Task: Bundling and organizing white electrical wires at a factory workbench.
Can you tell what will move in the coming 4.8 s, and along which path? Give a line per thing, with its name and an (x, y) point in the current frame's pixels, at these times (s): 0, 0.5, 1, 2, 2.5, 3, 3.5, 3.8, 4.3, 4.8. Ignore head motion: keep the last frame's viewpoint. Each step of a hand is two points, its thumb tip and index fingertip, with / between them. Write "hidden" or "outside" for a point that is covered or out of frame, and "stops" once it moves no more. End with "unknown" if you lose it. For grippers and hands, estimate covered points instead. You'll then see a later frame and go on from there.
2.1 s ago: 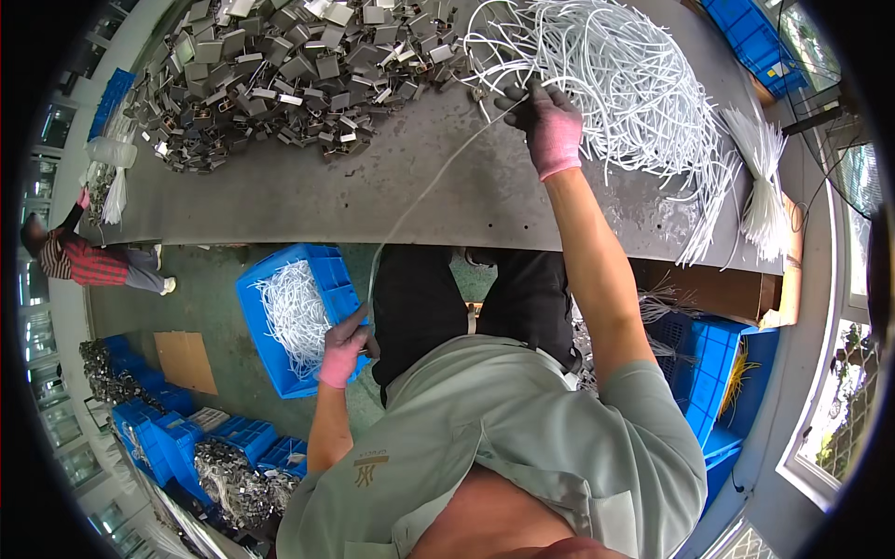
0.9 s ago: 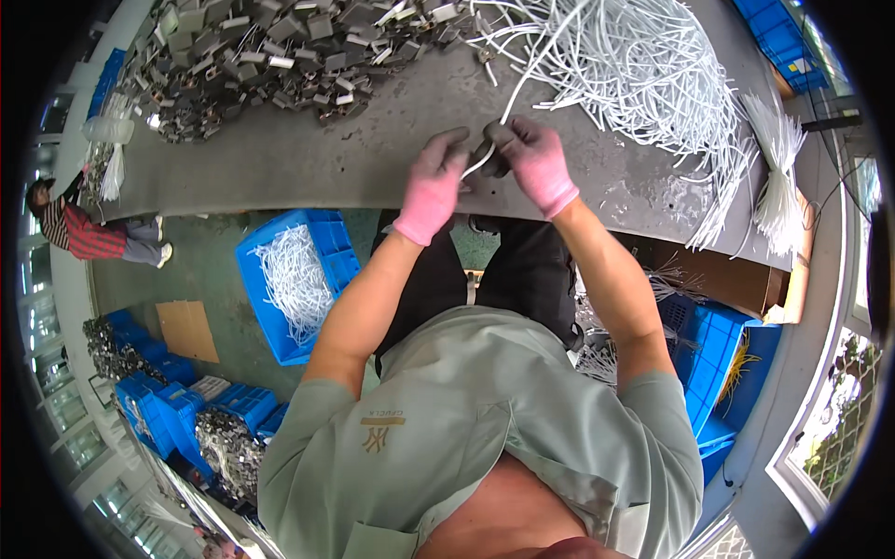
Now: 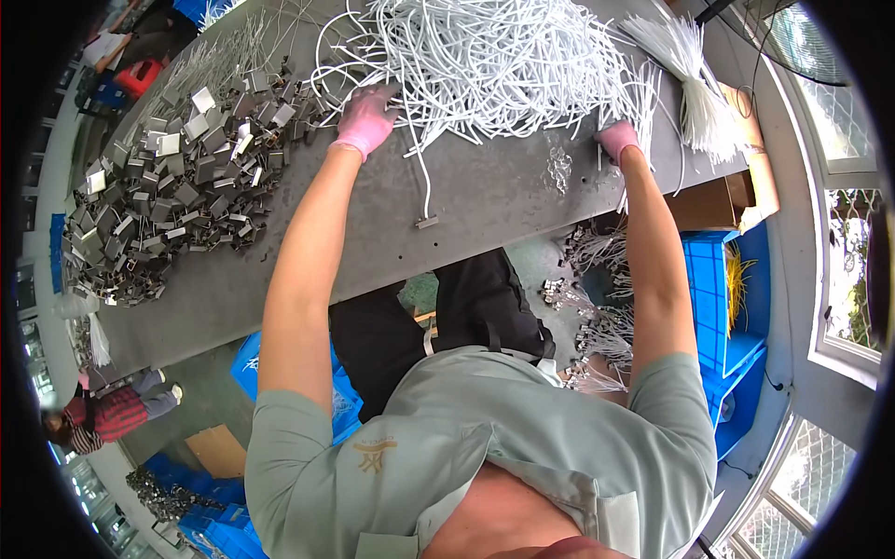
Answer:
metal block with thin wire lead: hidden hidden hidden (313, 377) (309, 395) (308, 393) (331, 355) (338, 307) (416, 198) (416, 198)
white sleeve tube: hidden (557, 140) (544, 146) (408, 143) (394, 107) (400, 107) (388, 130) (361, 192) (424, 152) (424, 152)
left hand: (398, 109)/(396, 87) (386, 104)/(383, 97) (400, 111)/(400, 97) (306, 373)/(312, 373) (306, 389)/(306, 388) (305, 390)/(304, 384) (326, 350)/(335, 345) (323, 284)/(329, 268) (341, 142)/(335, 120) (333, 173)/(325, 169)
right hand: (594, 138)/(601, 142) (545, 164)/(541, 167) (517, 173)/(515, 178) (363, 185)/(359, 184) (383, 120)/(378, 130) (383, 120)/(381, 133) (374, 143)/(381, 157) (342, 251)/(351, 259) (618, 161)/(605, 138) (615, 144)/(615, 142)

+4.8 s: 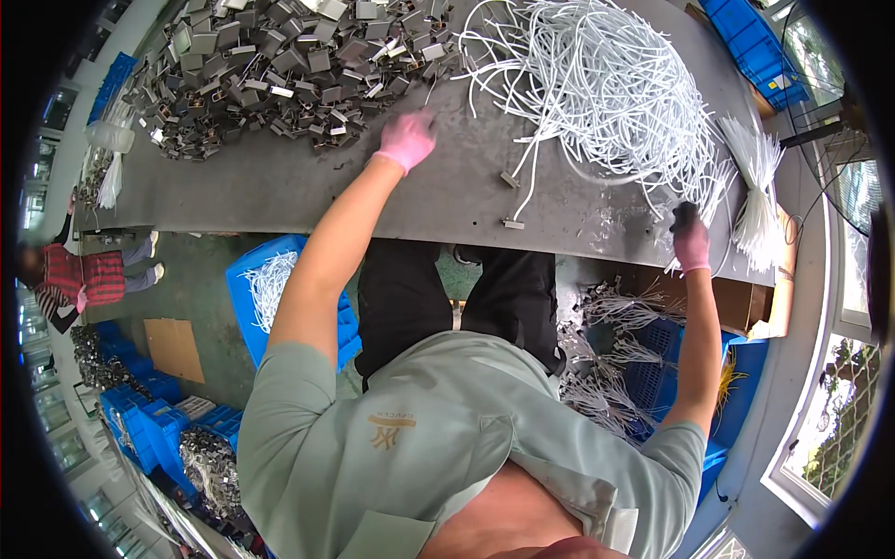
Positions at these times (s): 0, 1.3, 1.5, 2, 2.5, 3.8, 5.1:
metal block with thin wire lead: (421, 123) (341, 331) (341, 324) (359, 310) (367, 285) (416, 214) (454, 190)
white sleeve tube: (615, 179) (593, 134) (597, 139) (501, 146) (535, 146) (478, 134) (497, 164)
left hand: (437, 125)/(429, 119) (333, 307)/(345, 296) (329, 304)/(342, 293) (358, 304)/(372, 297) (370, 280)/(375, 280) (420, 204)/(437, 214) (434, 118)/(432, 109)
right hand: (681, 212)/(680, 211) (582, 138)/(573, 133) (597, 137)/(587, 136) (503, 174)/(494, 180) (492, 180)/(491, 177) (460, 185)/(458, 179) (488, 209)/(475, 206)

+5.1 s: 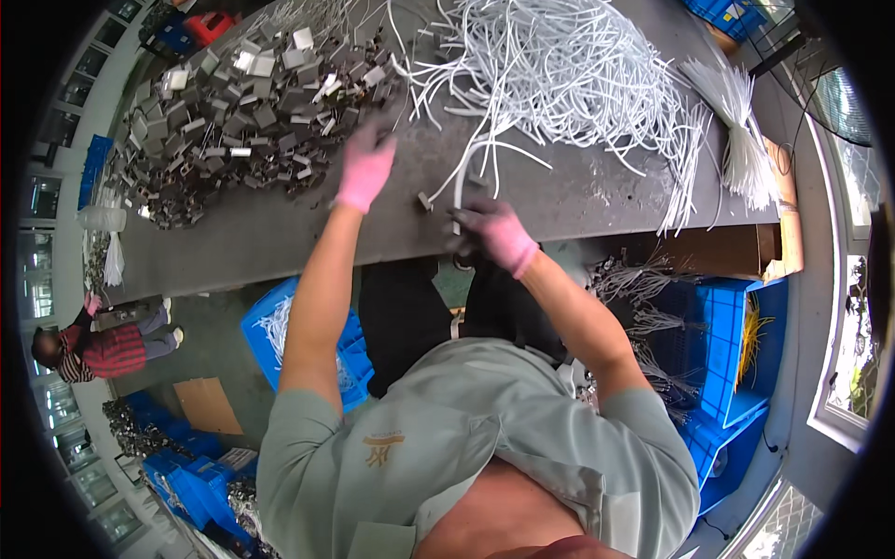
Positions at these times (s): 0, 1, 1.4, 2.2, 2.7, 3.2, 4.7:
metal block with thin wire lead: (382, 133) (320, 387) (341, 389) (362, 374) (404, 354) (393, 297) (423, 225)
white sleeve tube: (463, 168) (519, 142) (527, 129) (499, 139) (475, 158) (420, 170) (506, 194)
left hand: (392, 135)/(390, 126) (300, 363)/(293, 349) (316, 353)/(320, 345) (343, 331)/(352, 330) (374, 288)/(390, 289) (384, 217)/(411, 218) (367, 96)/(370, 95)
right hand: (461, 211)/(450, 211) (497, 146)/(480, 150) (520, 144)/(503, 144) (495, 160)/(484, 158) (469, 182)/(470, 196) (403, 226)/(403, 232) (424, 125)/(426, 129)

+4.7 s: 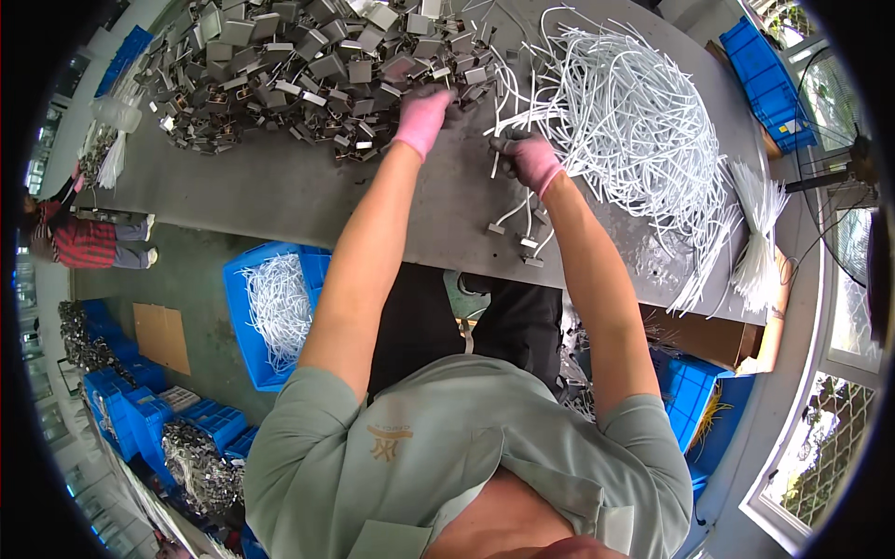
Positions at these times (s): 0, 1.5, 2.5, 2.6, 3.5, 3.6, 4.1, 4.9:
metal block with thin wire lead: (447, 98) (341, 366) (341, 378) (342, 377) (323, 388) (324, 389) (324, 387) (369, 318)
white sleeve tube: (501, 133) (441, 161) (477, 136) (485, 131) (503, 112) (499, 112) (502, 110) (449, 150)
left hand: (446, 93)/(448, 92) (327, 357)/(332, 380) (333, 371)/(333, 387) (335, 370)/(333, 388) (317, 375)/(322, 390) (319, 372)/(321, 391) (317, 372)/(320, 391) (368, 307)/(369, 331)
right hand: (491, 142)/(491, 146) (420, 185)/(427, 194) (470, 159)/(459, 165) (476, 149)/(459, 154) (493, 117)/(482, 117) (488, 118)/(477, 120) (493, 110)/(484, 112) (434, 178)/(434, 179)

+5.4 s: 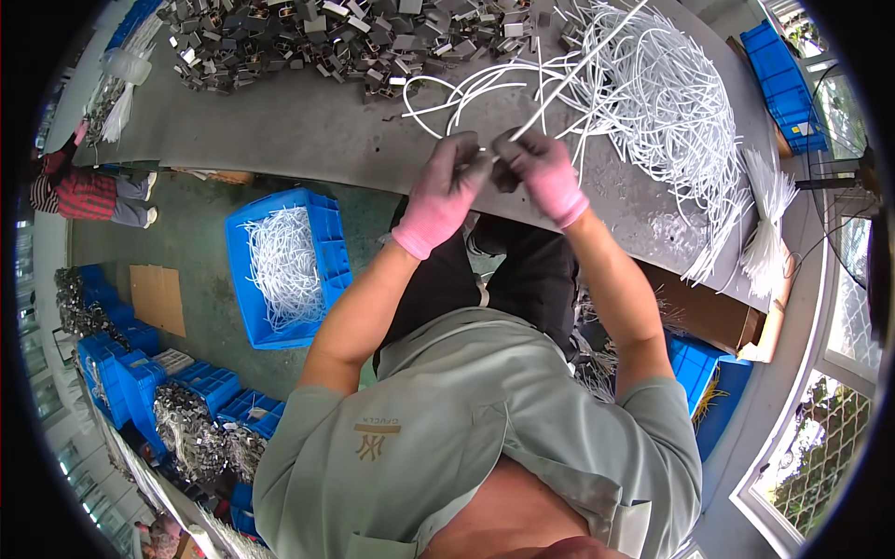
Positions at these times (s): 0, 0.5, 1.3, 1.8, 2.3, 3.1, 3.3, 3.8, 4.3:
metal block with thin wire lead: (475, 157) (573, 218) stops
white sleeve tube: (557, 91) (593, 165) stops
metal block with thin wire lead: hidden hidden hidden (497, 48) (417, 197) (333, 346) (330, 341) (340, 331) (393, 279)
white sleeve tube: hidden (552, 69) (675, 22) (593, 132) (505, 82) (517, 98) (532, 97) (560, 93) (536, 93)
left hand: (468, 162)/(464, 157) (378, 241)/(379, 234) (490, 59)/(491, 60) (495, 29)/(493, 37) (420, 174)/(427, 177) (335, 327)/(334, 345) (331, 322)/(330, 340) (343, 311)/(340, 331) (401, 260)/(394, 289)
right hand: (502, 144)/(497, 151) (550, 59)/(549, 77) (640, 45)/(631, 37) (588, 124)/(573, 128) (464, 104)/(453, 107) (494, 107)/(481, 107) (518, 97)/(502, 95) (546, 99)/(526, 96) (509, 111)/(505, 123)

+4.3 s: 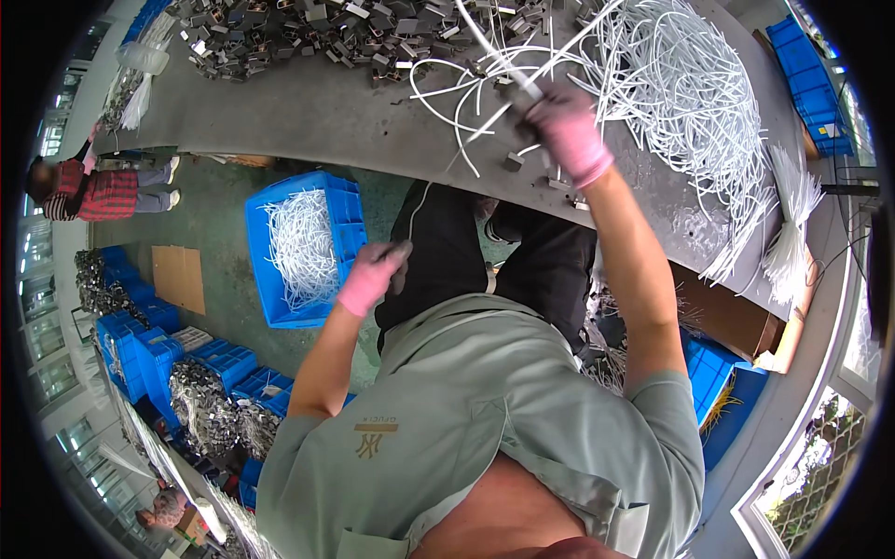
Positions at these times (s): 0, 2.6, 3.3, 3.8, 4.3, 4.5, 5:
metal block with thin wire lead: (397, 263) (576, 166) stops
white sleeve tube: (538, 73) (592, 129) stops
metal block with thin wire lead: hidden hidden (454, 130) (437, 119) (320, 290) (327, 335) (344, 309)
white sleeve tube: hidden (653, 70) (417, 117) (464, 44) (476, 30) (490, 24) (616, 51)
left hand: (406, 244)/(399, 272) (494, 63)/(484, 47) (459, 102)/(460, 95) (435, 94)/(437, 91) (330, 272)/(331, 280) (323, 326)/(322, 337) (345, 316)/(336, 320)
right hand: (510, 92)/(508, 105) (653, 59)/(623, 53) (484, 172)/(487, 169) (443, 146)/(444, 141) (492, 72)/(490, 64) (511, 70)/(507, 62) (605, 52)/(594, 46)

